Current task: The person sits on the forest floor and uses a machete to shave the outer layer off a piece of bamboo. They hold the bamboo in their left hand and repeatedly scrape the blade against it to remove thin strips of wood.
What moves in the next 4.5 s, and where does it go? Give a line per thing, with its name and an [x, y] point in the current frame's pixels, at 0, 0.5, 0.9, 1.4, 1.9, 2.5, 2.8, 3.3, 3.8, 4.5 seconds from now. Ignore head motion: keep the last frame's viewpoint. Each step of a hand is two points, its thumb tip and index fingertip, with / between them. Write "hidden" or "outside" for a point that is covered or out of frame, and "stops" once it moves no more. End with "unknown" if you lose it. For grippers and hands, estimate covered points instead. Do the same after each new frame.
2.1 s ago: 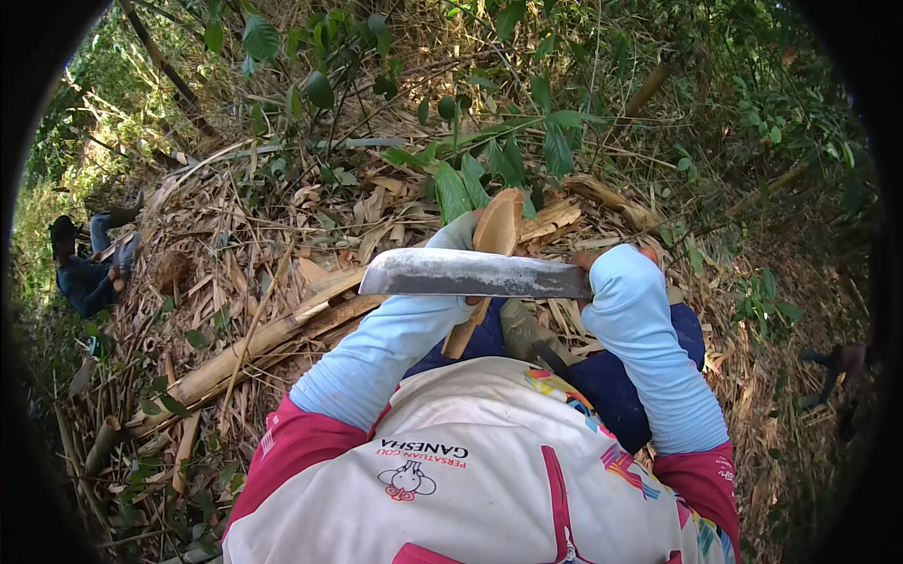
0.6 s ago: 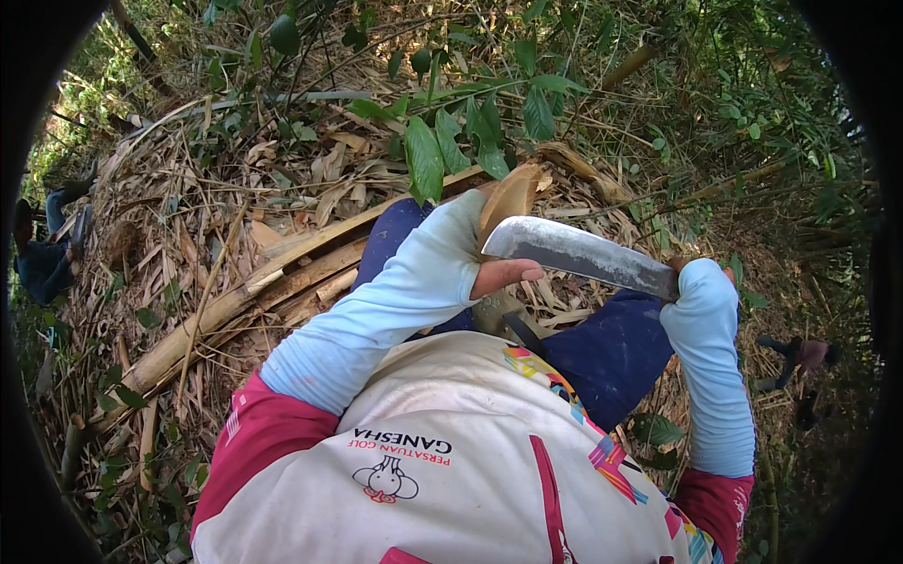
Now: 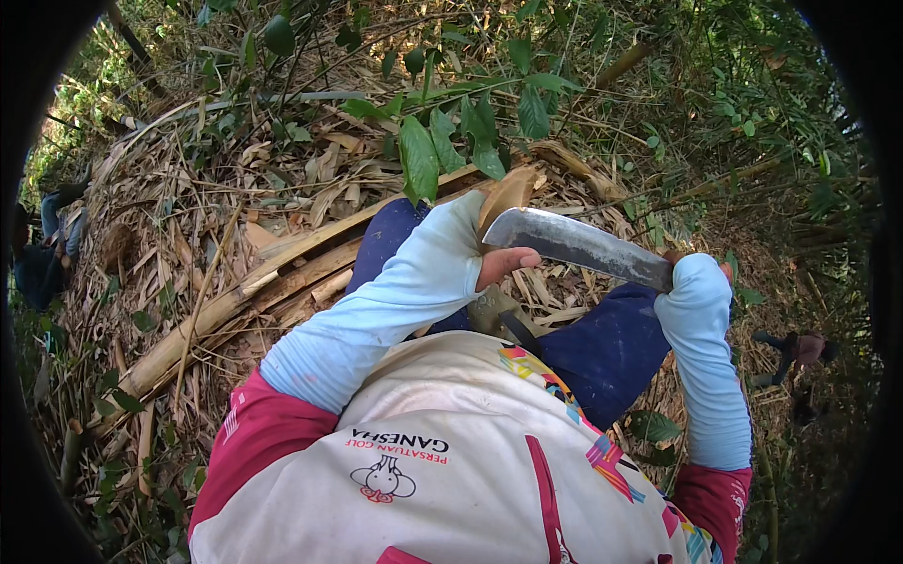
steel machete: [593, 248] [590, 264] [599, 261] [603, 259] [594, 238] [545, 215] [573, 199] [514, 253] [472, 257] [475, 269]
carved bamboo piece: [499, 202] [499, 214] [510, 212] [511, 217] [494, 198] [448, 188] [445, 203] [464, 200] [463, 212] [469, 227]
left hand: [536, 260]/[515, 205] [538, 280]/[512, 204] [544, 272]/[515, 224] [548, 277]/[515, 234] [535, 244]/[510, 212] [502, 199]/[473, 192] [500, 220]/[462, 174] [456, 230]/[465, 178] [489, 302]/[473, 178] [496, 322]/[473, 208]
right hand: [664, 294]/[665, 264] [652, 303]/[658, 277] [663, 301]/[669, 280] [675, 294]/[679, 274] [673, 278]/[674, 259] [584, 279]/[592, 261] [569, 295]/[571, 287] [589, 295]/[593, 263] [575, 287]/[569, 250] [582, 289]/[575, 252]

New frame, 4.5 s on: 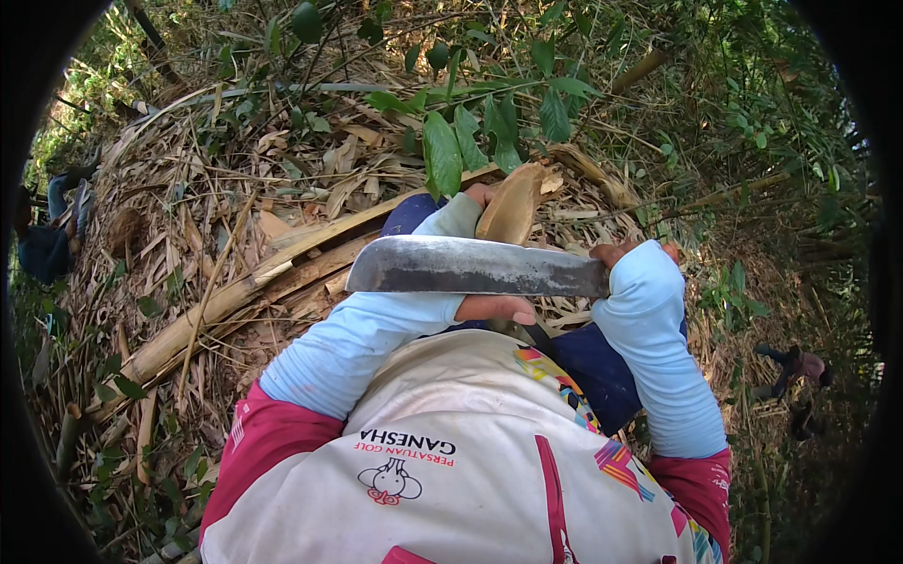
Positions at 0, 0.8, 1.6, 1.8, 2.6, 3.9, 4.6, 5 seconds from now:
steel machete: [499, 268] [560, 270] [566, 273] [570, 273] [584, 281] [571, 267] [568, 243] [653, 187]
carved bamboo piece: [502, 226] [487, 215] [499, 216] [507, 216] [522, 229] [484, 218] [480, 192] [464, 218]
left hand: [524, 320]/[505, 207] [521, 312]/[490, 181] [534, 303]/[517, 208] [540, 300]/[524, 227] [550, 309]/[522, 264] [530, 299]/[499, 223] [529, 272]/[501, 195] [511, 247]/[471, 176]
right hand: [603, 293]/[598, 256] [640, 305]/[640, 271] [643, 307]/[645, 281] [648, 308]/[650, 283] [660, 310]/[661, 286] [658, 298]/[660, 263] [649, 279]/[651, 252] [617, 296]/[622, 288]

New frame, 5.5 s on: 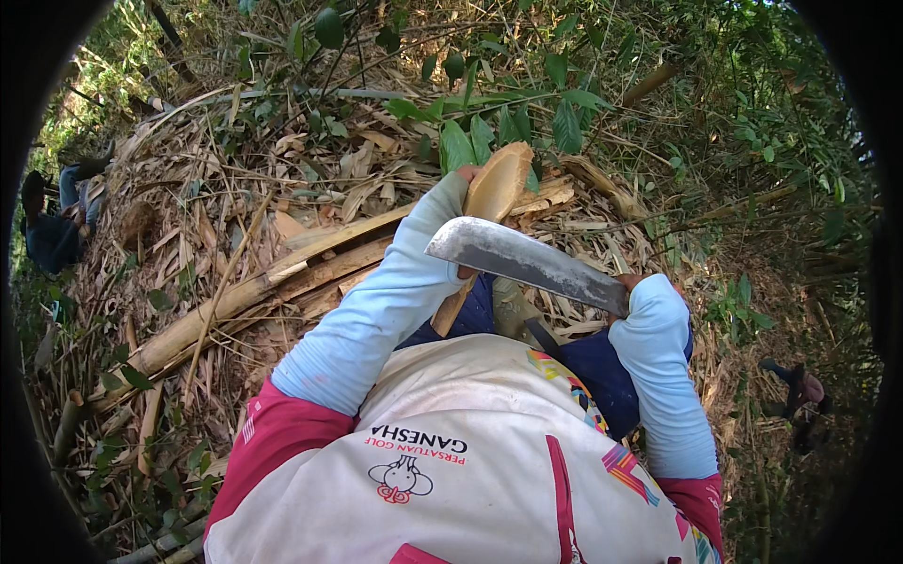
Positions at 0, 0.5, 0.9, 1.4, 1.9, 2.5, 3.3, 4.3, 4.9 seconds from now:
steel machete: [543, 266] [545, 261] [541, 264] [543, 269] [548, 246] [538, 260] [549, 261] [555, 268] [556, 267]
carved bamboo piece: [485, 207] [489, 202] [484, 205] [493, 214] [501, 189] [491, 200] [505, 207] [514, 214] [509, 209]
left hand: [501, 212]/[500, 182] [514, 294]/[498, 176] [508, 301]/[493, 177] [521, 296]/[508, 184] [528, 266]/[512, 188] [525, 282]/[497, 185] [530, 274]/[517, 190] [526, 260]/[529, 215] [531, 288]/[528, 230]

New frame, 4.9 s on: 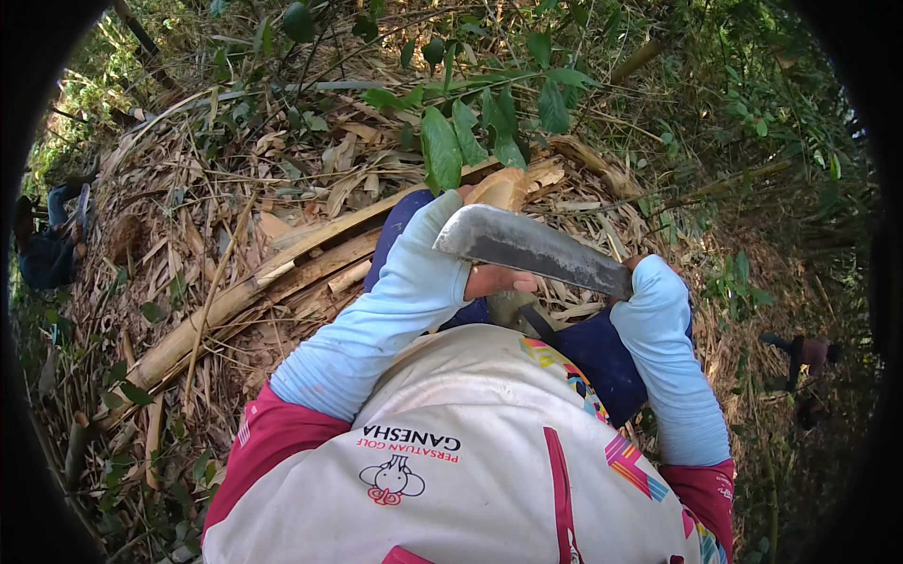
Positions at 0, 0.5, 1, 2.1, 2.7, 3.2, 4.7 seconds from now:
steel machete: [547, 252] [538, 267] [543, 268] [564, 248] [560, 263] [575, 261] [543, 261]
carved bamboo piece: [492, 196] [479, 215] [486, 217] [507, 198] [502, 214] [514, 212] [487, 215]
left hand: [520, 279]/[515, 217] [507, 299]/[494, 195] [516, 318]/[489, 183] [545, 287]/[518, 217] [539, 303]/[504, 206] [553, 300]/[526, 231] [504, 247]/[487, 184]
right hand: [615, 296]/[622, 273] [618, 302]/[618, 275] [629, 303]/[628, 274] [636, 290]/[644, 273] [640, 300]/[645, 272] [658, 301]/[663, 280] [622, 294]/[634, 272]

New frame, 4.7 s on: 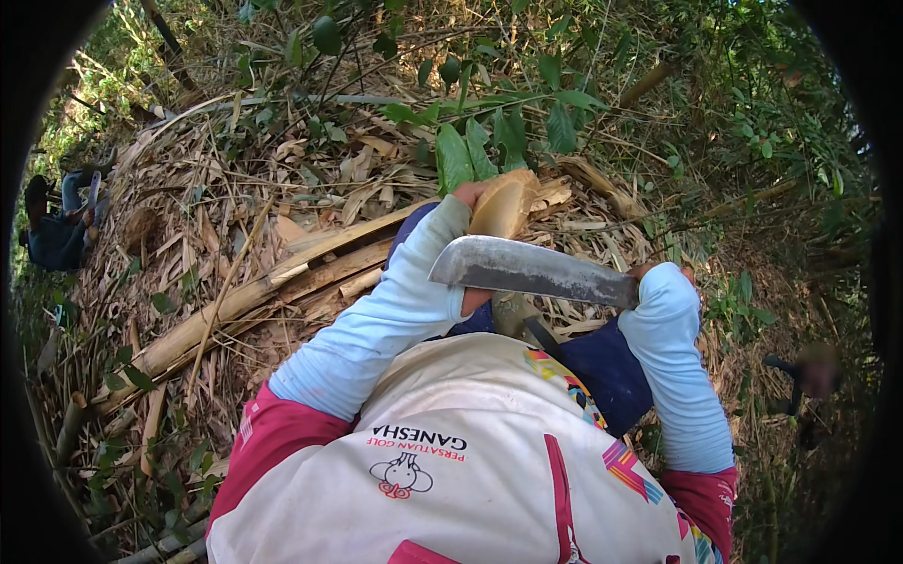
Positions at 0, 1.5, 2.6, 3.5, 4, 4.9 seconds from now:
steel machete: [547, 272] [554, 271] [565, 282] [574, 286] [555, 279] [571, 287]
carved bamboo piece: [495, 223] [499, 222] [518, 233] [518, 242] [495, 217] [514, 234]
left hand: [510, 250]/[496, 195] [536, 305]/[510, 213] [536, 313]/[512, 234] [522, 313]/[514, 228] [532, 293]/[499, 209] [537, 320]/[510, 222]
right hand: [622, 304]/[634, 284] [628, 302]/[639, 285] [628, 303]/[633, 280] [634, 291]/[643, 268] [602, 312]/[608, 291] [635, 313]/[642, 294]

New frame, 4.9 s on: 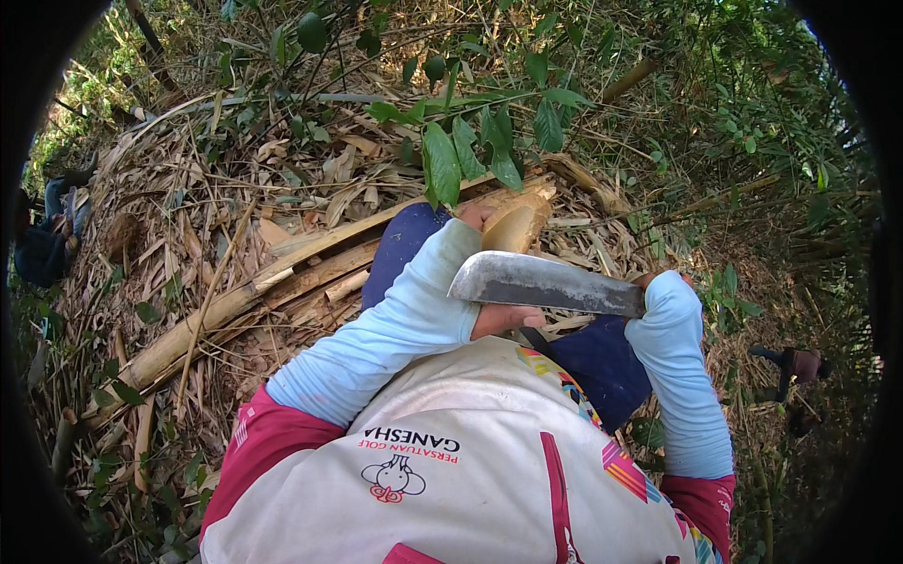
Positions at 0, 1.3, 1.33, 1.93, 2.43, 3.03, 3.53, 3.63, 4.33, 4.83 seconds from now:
steel machete: [562, 286] [581, 280] [581, 280] [599, 215] [587, 210] [562, 213] [544, 228] [540, 228] [519, 232] [524, 229]
carved bamboo piece: [508, 237] [530, 238] [530, 238] [475, 215] [459, 214] [420, 218] [402, 216] [400, 218] [392, 215] [415, 213]
left hand: [534, 324]/[503, 225] [546, 311]/[510, 252] [547, 309]/[510, 253] [522, 239]/[474, 170] [495, 214]/[463, 162] [423, 184]/[413, 148] [368, 155]/[396, 144] [362, 154]/[393, 146] [358, 179]/[398, 183] [387, 163]/[419, 170]
right hand: [626, 311]/[633, 292] [638, 303]/[649, 293] [638, 302]/[649, 294] [585, 304]/[587, 300] [578, 296]/[581, 279] [552, 301]/[558, 279] [541, 305]/[552, 269] [538, 307]/[549, 270] [530, 313]/[538, 273] [531, 306]/[539, 271]

